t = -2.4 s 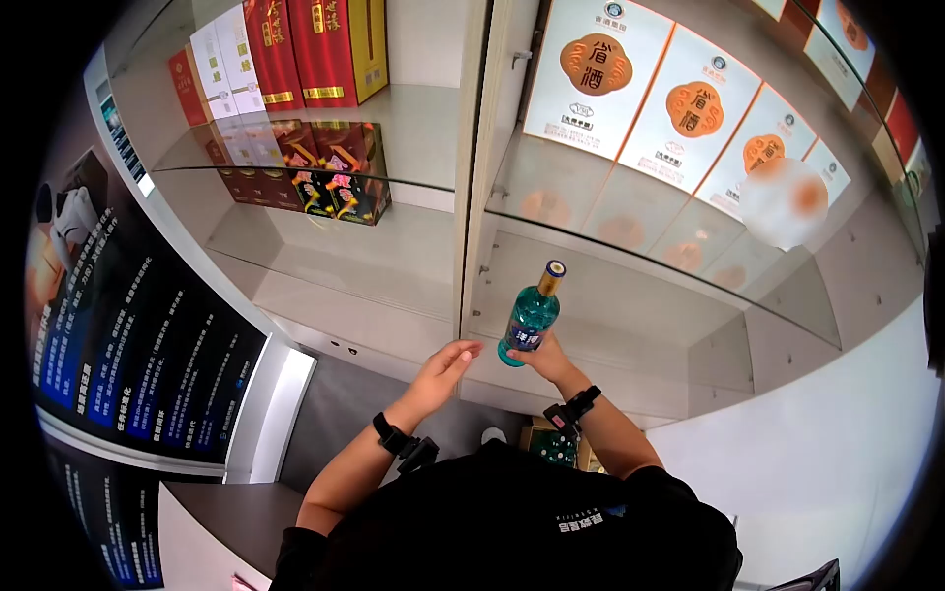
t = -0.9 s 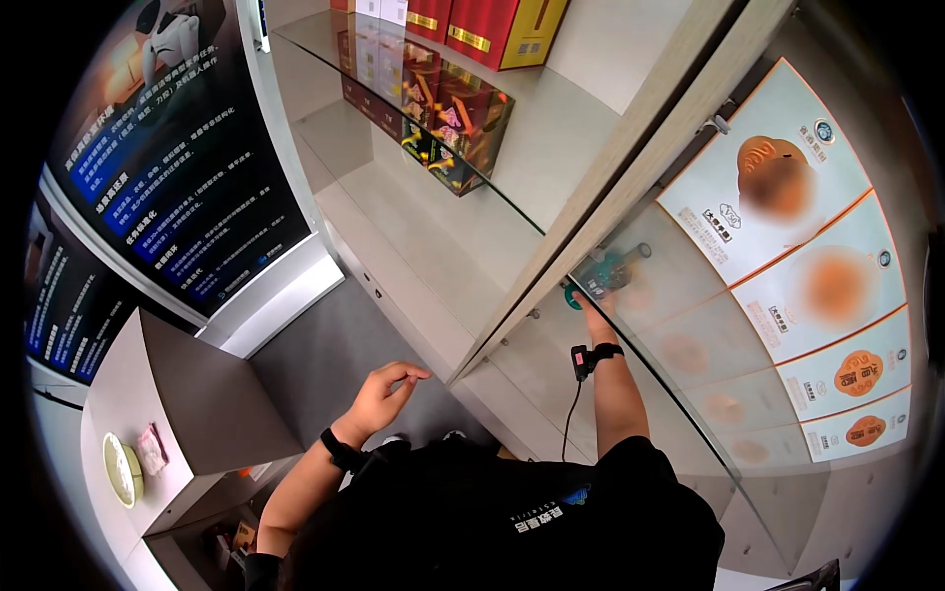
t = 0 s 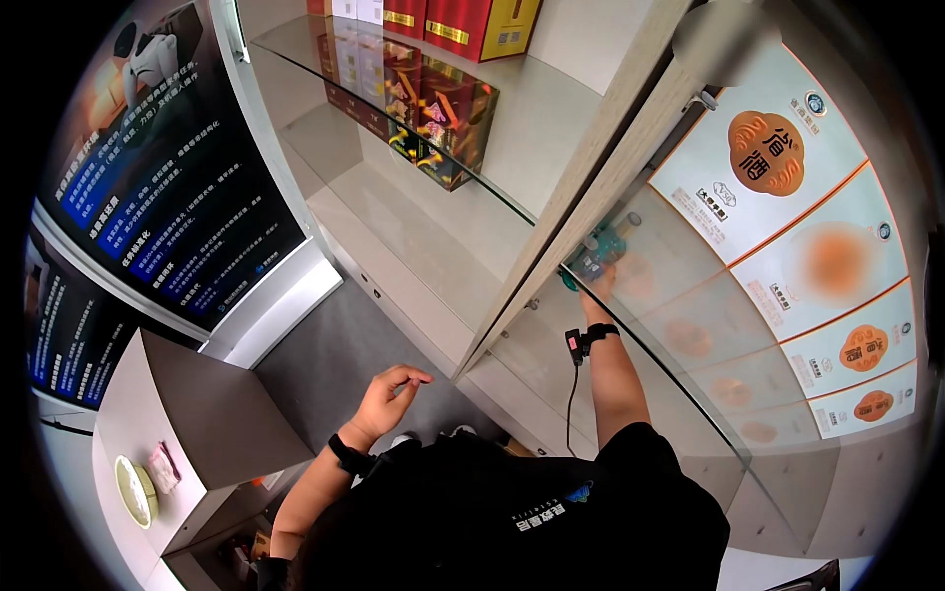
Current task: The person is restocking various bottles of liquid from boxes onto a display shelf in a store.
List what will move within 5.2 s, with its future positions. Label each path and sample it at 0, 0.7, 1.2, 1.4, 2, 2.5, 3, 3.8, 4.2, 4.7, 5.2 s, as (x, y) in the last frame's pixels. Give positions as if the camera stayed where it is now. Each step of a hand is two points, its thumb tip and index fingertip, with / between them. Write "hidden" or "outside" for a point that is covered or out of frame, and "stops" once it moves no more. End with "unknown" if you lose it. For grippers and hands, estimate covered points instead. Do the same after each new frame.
teal liquor bottle with gold cap: hidden hidden hidden hidden (530, 496) (507, 480) (525, 484) outside outside (622, 506) (612, 405)
left hand: (417, 378)/(429, 376) (431, 389)/(441, 390) (470, 454)/(474, 458) (476, 472)/(477, 474) (517, 496)/(520, 492) (501, 478)/(502, 470) (513, 481)/(515, 473) outside outside/(652, 590) (655, 488)/(660, 483) (634, 400)/(635, 385)
right hand: (576, 262)/(597, 255) (570, 334)/(590, 323) (569, 534)/(580, 531) (551, 567)/(559, 565) (506, 584)/(510, 581) (467, 573)/(468, 580) (483, 565)/(486, 573) outside/(584, 580) outside/(592, 575) (581, 517)/(603, 474) (577, 412)/(599, 389)

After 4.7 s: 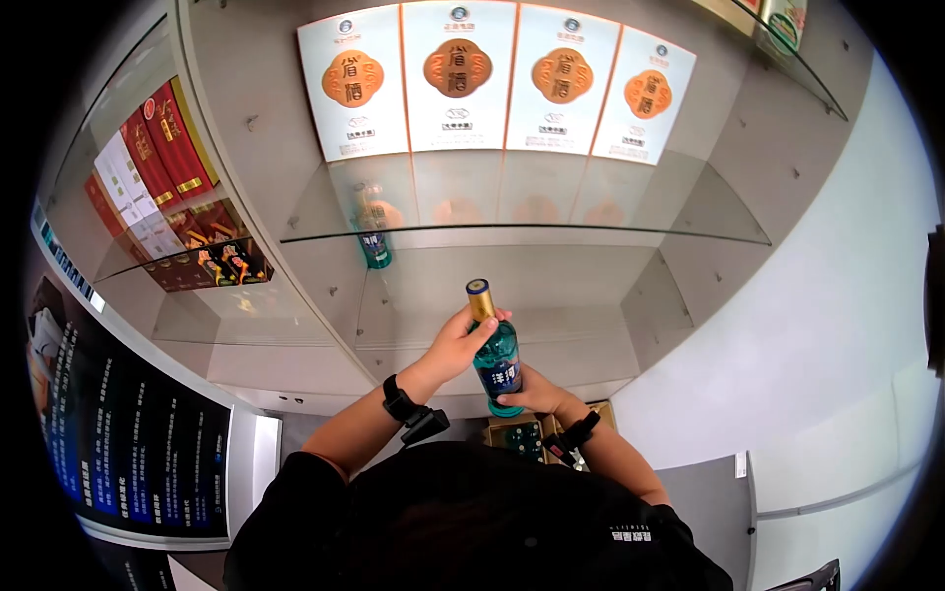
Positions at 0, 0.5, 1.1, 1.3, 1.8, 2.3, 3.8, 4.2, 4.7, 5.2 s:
teal liquor bottle with gold cap: (496, 356) (439, 307) (413, 296) (412, 296) (408, 284) (412, 278) (403, 232) stops
left hand: (493, 318)/(501, 314) (436, 285)/(434, 278) (410, 272)/(409, 269) (409, 274)/(407, 270) (412, 278)/(403, 260) (419, 282)/(399, 249) (409, 230)/(385, 209) (448, 298)/(446, 277) (520, 465)/(519, 465) (534, 458)/(536, 448)
right hand: (496, 398)/(491, 358) (438, 336)/(443, 310) (416, 327)/(421, 301) (414, 325)/(418, 299) (440, 333)/(446, 305) (572, 436)/(574, 427) (573, 539)/(573, 536) (565, 529)/(565, 528) (554, 521)/(552, 518) (526, 560)/(524, 558)

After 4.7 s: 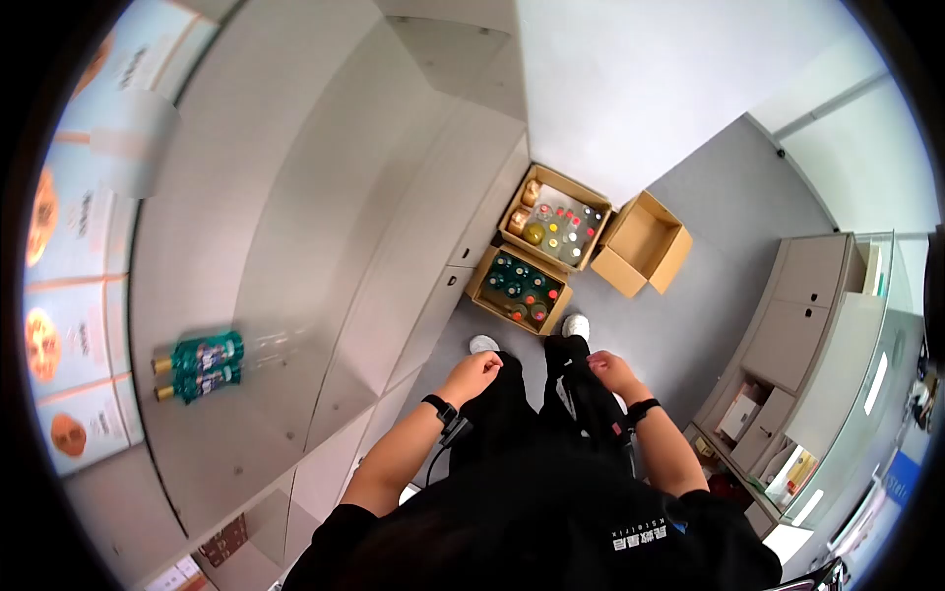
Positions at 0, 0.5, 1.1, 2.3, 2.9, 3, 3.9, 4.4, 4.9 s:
teal liquor bottle with gold cap: (512, 290) (512, 290) (508, 287) (493, 385) (326, 392) (305, 395) (190, 354) (198, 334) (203, 329)
left hand: (497, 362)/(497, 360) (521, 289)/(513, 279) (511, 286)/(504, 287) (451, 465)/(437, 433) (274, 438)/(258, 418) (242, 437)/(227, 420) (162, 354)/(158, 352) (169, 332)/(162, 330) (172, 327)/(167, 326)
right hand: (590, 363)/(587, 358) (613, 393)/(611, 391) (609, 401)/(607, 400) (515, 390)/(498, 332) (368, 401)/(342, 372) (344, 398)/(320, 365) (528, 294)/(524, 290) (582, 308)/(575, 304) (585, 320)/(580, 316)

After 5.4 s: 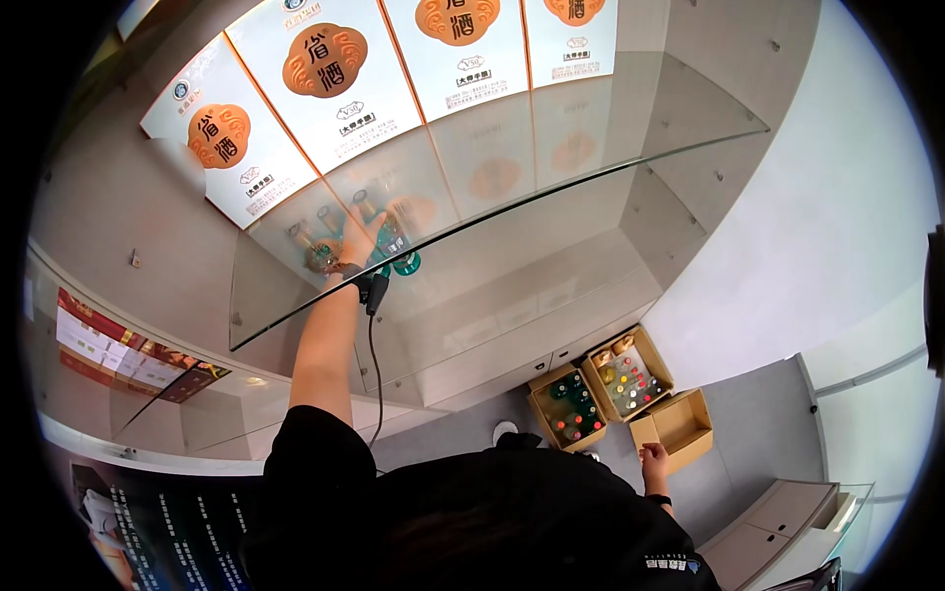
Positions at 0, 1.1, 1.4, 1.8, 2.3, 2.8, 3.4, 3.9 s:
teal liquor bottle with gold cap: hidden (567, 390) (567, 390) (567, 390) (567, 390) (568, 387) (573, 391) (634, 418)
left hand: (384, 210)/(365, 201) (389, 208)/(347, 194) (484, 269)/(458, 238) (600, 397)/(605, 395) (575, 389)/(574, 382) (566, 390)/(563, 385) (565, 398)/(560, 395) (625, 412)/(617, 408)
right hand: (647, 445)/(644, 441) (647, 471)/(644, 468) (657, 471)/(653, 467) (659, 477)/(656, 474) (629, 492)/(626, 491) (609, 496)/(607, 495) (618, 478)/(615, 475) (623, 456)/(638, 422)

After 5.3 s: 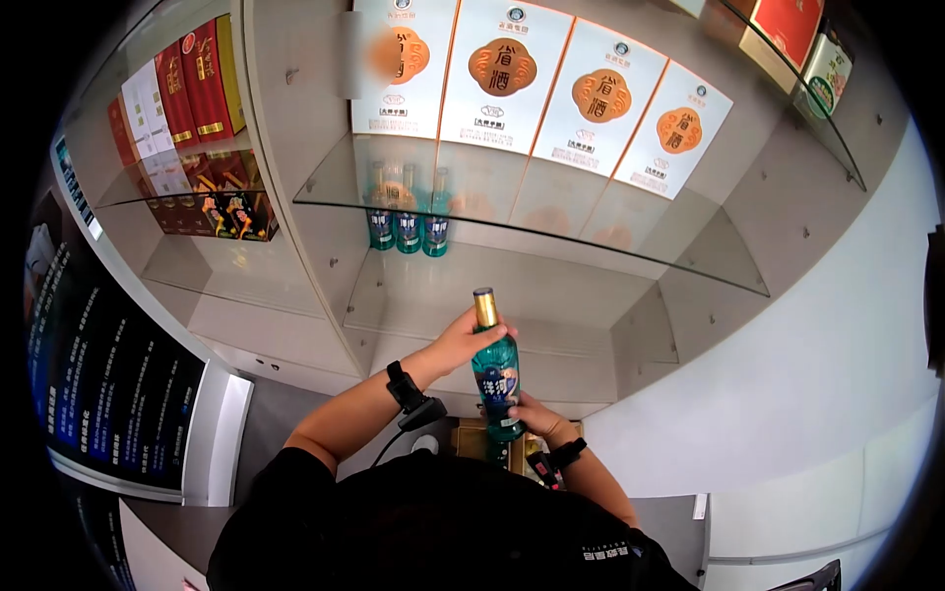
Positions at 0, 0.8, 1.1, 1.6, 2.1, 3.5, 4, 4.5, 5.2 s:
teal liquor bottle with gold cap: (496, 371) (485, 254) (478, 239) (471, 235) (469, 233) (471, 241) (465, 224) stops
left hand: (504, 330)/(506, 323) (500, 227)/(495, 221) (493, 213)/(489, 213) (487, 208)/(480, 212) (486, 207)/(480, 192) (479, 230)/(486, 202) (527, 444)/(529, 445) (512, 444)/(518, 439) (503, 441)/(505, 434)
right hand: (504, 413)/(484, 394) (555, 422)/(565, 409) (570, 443)/(577, 434) (572, 454)/(578, 446) (566, 458)/(571, 452) (528, 537)/(527, 535) (515, 528)/(513, 525) (454, 568)/(451, 567) (464, 545)/(462, 543)

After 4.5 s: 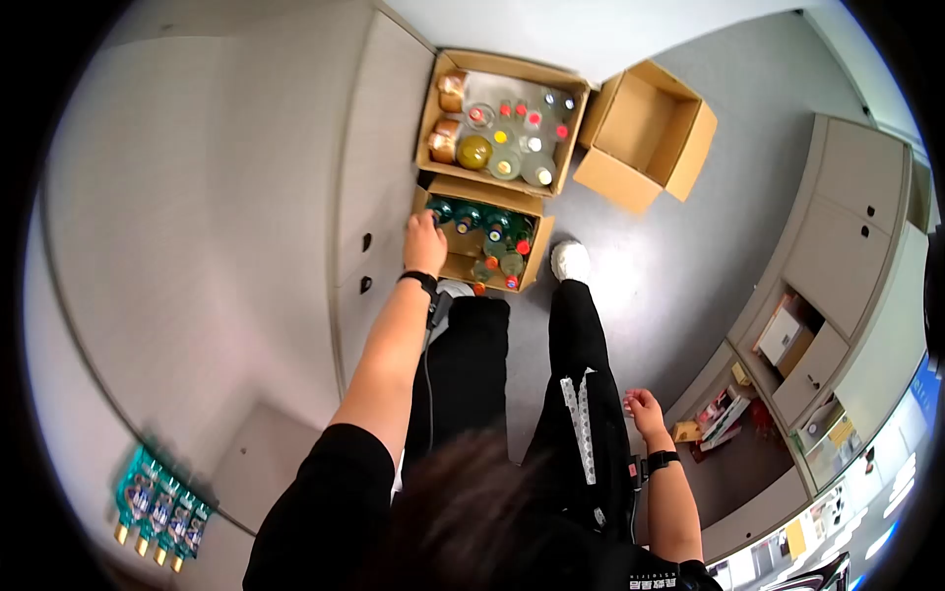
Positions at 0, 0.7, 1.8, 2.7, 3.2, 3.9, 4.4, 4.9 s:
teal liquor bottle with gold cap: (440, 211) (420, 219) outside outside outside (123, 533) (120, 518) (118, 518)
left hand: (434, 219)/(424, 204) (427, 229)/(412, 223) unknown
right hand: (629, 396)/(626, 391) (598, 390)/(594, 385) outside outside outside outside outside outside

